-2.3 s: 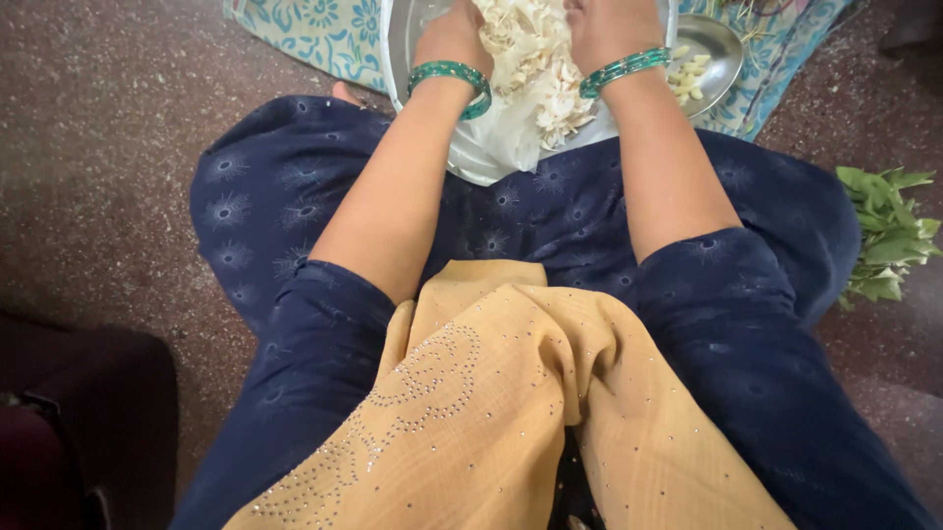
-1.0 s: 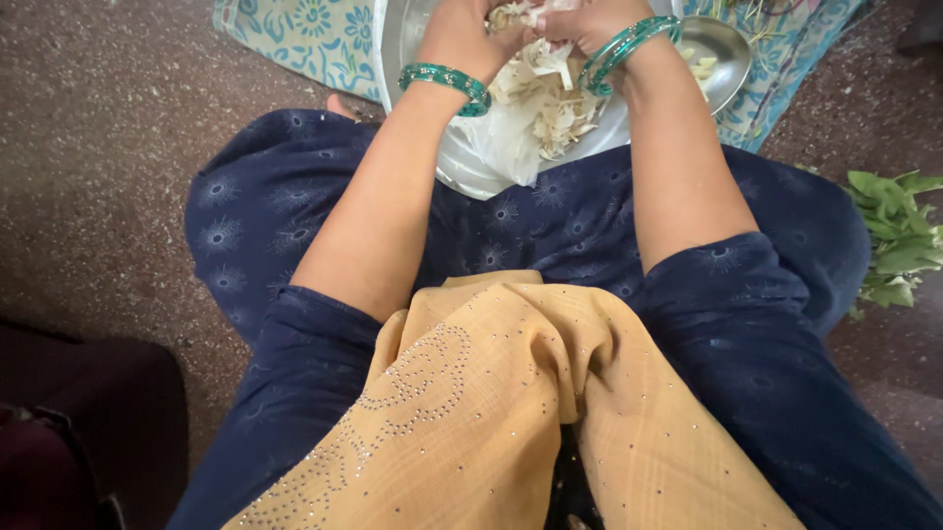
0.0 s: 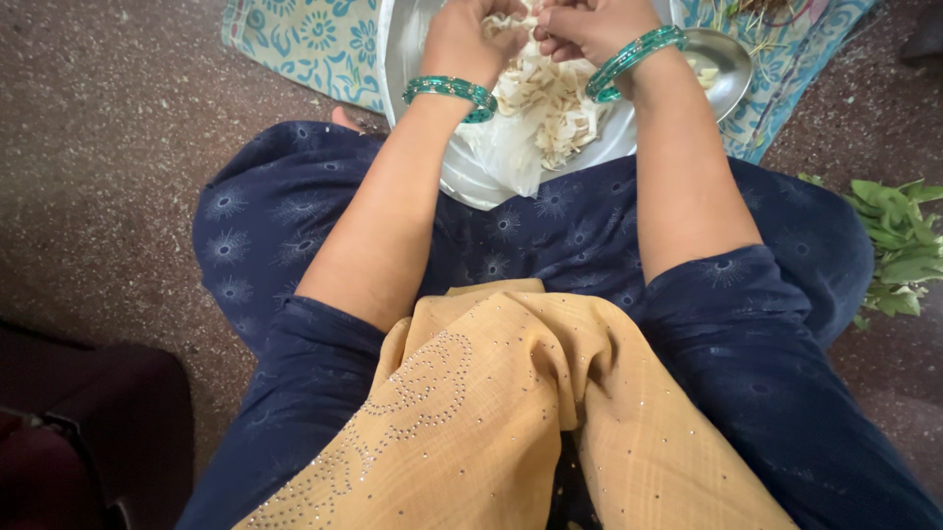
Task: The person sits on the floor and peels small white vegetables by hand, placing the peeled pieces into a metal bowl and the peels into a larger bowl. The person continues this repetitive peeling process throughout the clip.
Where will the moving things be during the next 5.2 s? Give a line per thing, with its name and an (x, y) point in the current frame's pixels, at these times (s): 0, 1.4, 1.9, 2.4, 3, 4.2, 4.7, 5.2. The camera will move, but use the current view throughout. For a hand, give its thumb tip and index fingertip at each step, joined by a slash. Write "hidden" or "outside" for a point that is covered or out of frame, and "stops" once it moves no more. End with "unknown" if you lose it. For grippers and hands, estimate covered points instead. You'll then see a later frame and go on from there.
white garlic clove: hidden (529, 23) outside outside (537, 38) (525, 51) (532, 45) (533, 41)
left hand: (519, 36)/(513, 15) (521, 25)/(517, 29) (490, 69)/(500, 47) (495, 63)/(495, 58) (502, 56)/(496, 59) (515, 51)/(509, 52) (527, 50)/(528, 45) (527, 50)/(530, 46)
right hand: (543, 18)/(542, 21) (534, 23)/(536, 13) (540, 53)/(550, 53) (837, 12)/(828, 18) (766, 135)/(767, 134) (536, 54)/(538, 45) stops

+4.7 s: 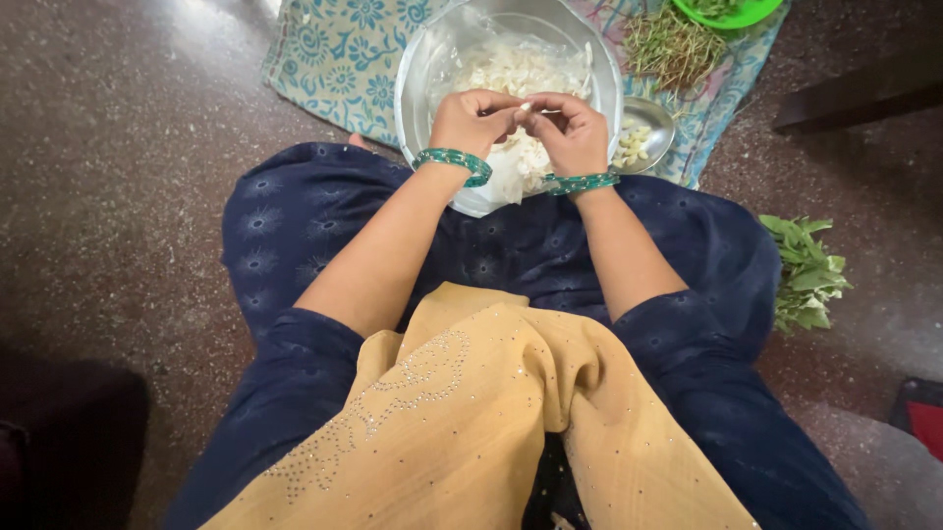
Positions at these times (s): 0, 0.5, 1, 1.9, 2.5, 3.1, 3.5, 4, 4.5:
white garlic clove: (525, 107) (526, 104) (519, 115) (520, 101) (547, 91) (518, 111) (519, 125) (518, 108) (535, 101)
left hand: (520, 111)/(521, 107) (521, 111)/(523, 108) (511, 108)/(514, 114) (513, 103)/(509, 108) (501, 97)/(503, 100) (510, 129)/(503, 122) (510, 132)/(505, 126) (508, 120)/(510, 112) (500, 106)/(498, 112)
right hand: (529, 115)/(529, 101) (530, 116)/(533, 102) (527, 123)/(525, 109) (529, 110)/(528, 99) (554, 91)/(550, 81) (522, 113)/(520, 112) (529, 121)/(525, 116) (530, 113)/(526, 103) (541, 105)/(537, 98)

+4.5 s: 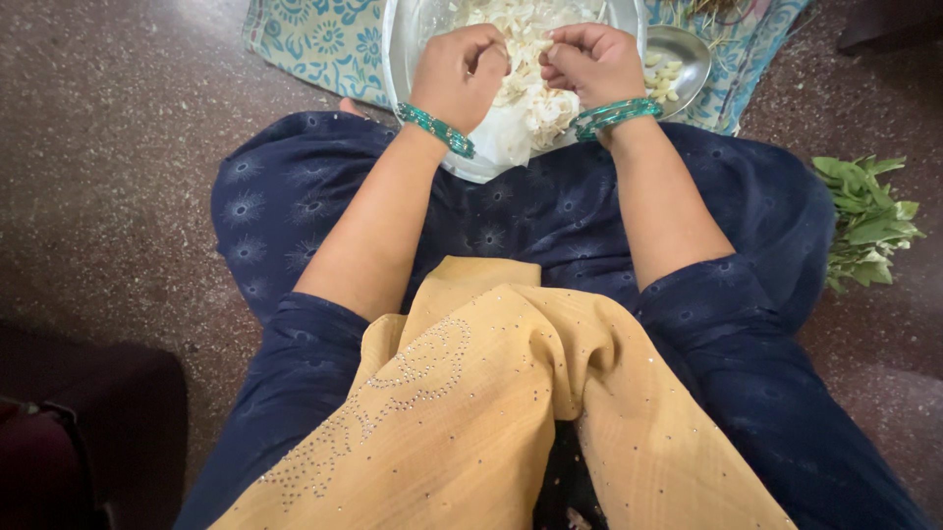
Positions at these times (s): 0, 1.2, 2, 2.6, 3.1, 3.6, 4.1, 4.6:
left hand: (506, 52)/(504, 60) (518, 46)/(521, 42) (522, 58)/(515, 55) (534, 68)/(523, 55) (535, 66)/(532, 60) (524, 47)/(522, 40) (521, 41)/(521, 42) (500, 24)/(498, 21)
right hand: (554, 48)/(549, 41) (549, 50)/(549, 40) (539, 46)/(543, 35) (554, 36)/(562, 22) (557, 35)/(567, 24) (538, 56)/(550, 47) (539, 59)/(562, 32) (695, 45)/(696, 38)

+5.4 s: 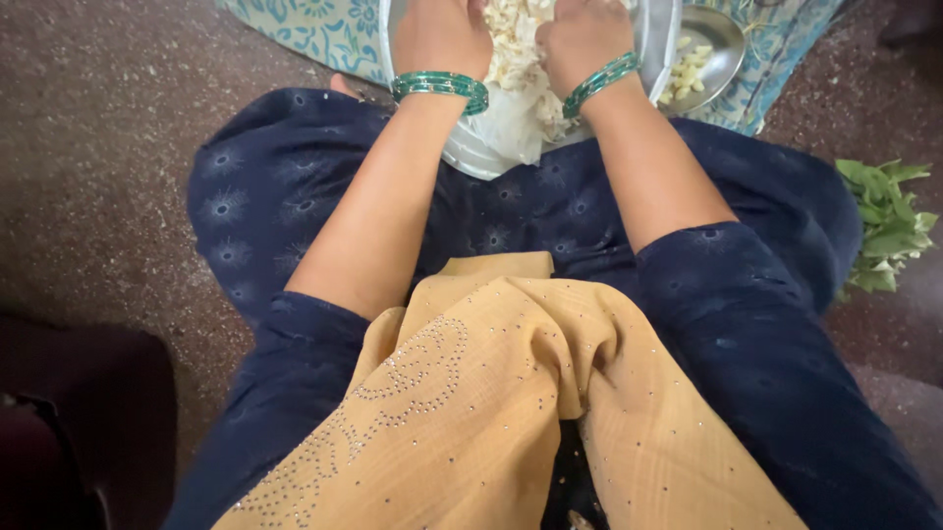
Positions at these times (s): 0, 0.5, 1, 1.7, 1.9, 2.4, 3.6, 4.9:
slender white garlic clove: hidden hidden hidden hidden hidden (519, 22) outside outside
left hand: (476, 6)/(471, 3) (482, 8)/outside (496, 12)/(502, 0) (502, 14)/(490, 6) (494, 19)/(484, 12) (512, 25)/(504, 18) outside outside
right hand: (547, 56)/(546, 44) (565, 28)/(556, 14) (544, 22)/(546, 16) (559, 21)/(559, 10) (525, 70)/(516, 56) (527, 32)/(525, 22) outside outside

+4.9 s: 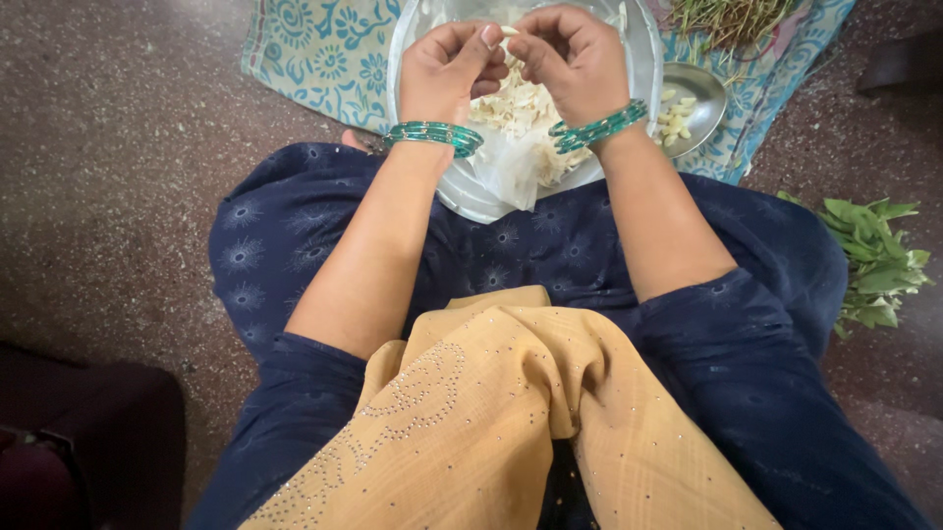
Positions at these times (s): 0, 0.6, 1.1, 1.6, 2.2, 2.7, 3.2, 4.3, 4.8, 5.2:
large metal bowl: (525, 93) (525, 93) (525, 93) (525, 93) (525, 93) (525, 93) (525, 93) (529, 52) (499, 102) (495, 100)
slender white garlic clove: (507, 32) (524, 37) (550, 18) (507, 38) (510, 50) (517, 53) hidden hidden hidden hidden
left hand: (493, 31)/(500, 38) (497, 39)/(502, 26) (502, 43)/(498, 25) (508, 47)/(502, 42) (497, 56)/(497, 53) (502, 57)/(510, 59) (492, 91)/(481, 89) (468, 29)/(471, 14) (492, 131)/(506, 88) (472, 75)/(462, 62)
right hand: (525, 35)/(523, 37) (544, 26)/(534, 12) (547, 25)/(551, 17) (519, 50)/(519, 35) (523, 57)/(522, 44) (536, 53)/(536, 42) (690, 31)/(696, 34) (636, 42)/(661, 16) (605, 70)/(617, 41) unknown

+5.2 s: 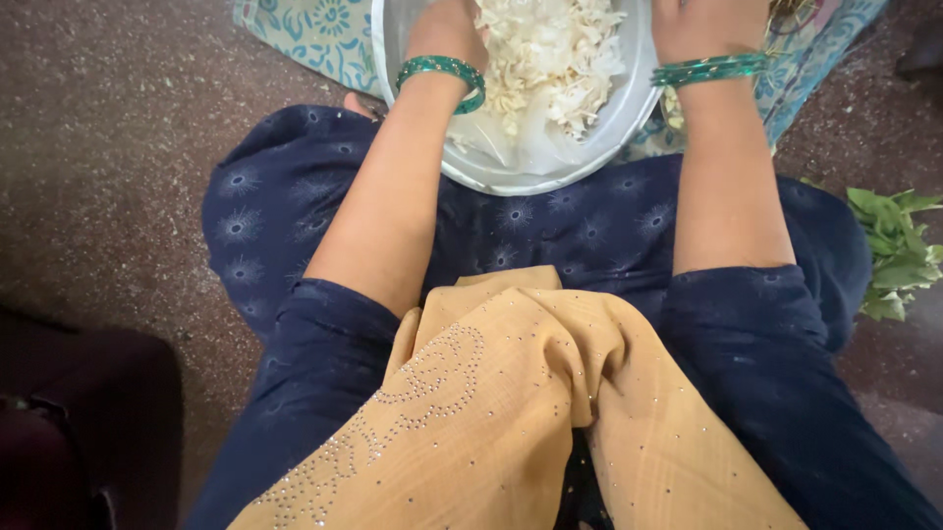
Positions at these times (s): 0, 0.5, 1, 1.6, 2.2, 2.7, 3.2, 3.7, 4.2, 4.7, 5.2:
small white garlic clove: hidden hidden hidden hidden (536, 11) (529, 14) (523, 18) (543, 30) (572, 16) (536, 22) outside
left hand: (485, 34)/(475, 19) (470, 42)/(479, 25) (492, 45)/(486, 35) (498, 22)/(490, 4) (529, 11)/(520, 10) outside/(515, 11) (516, 9)/(518, 32) (534, 16)/(533, 43) (525, 21)/(531, 17) (528, 26)/(526, 21) (514, 19)/(518, 21)

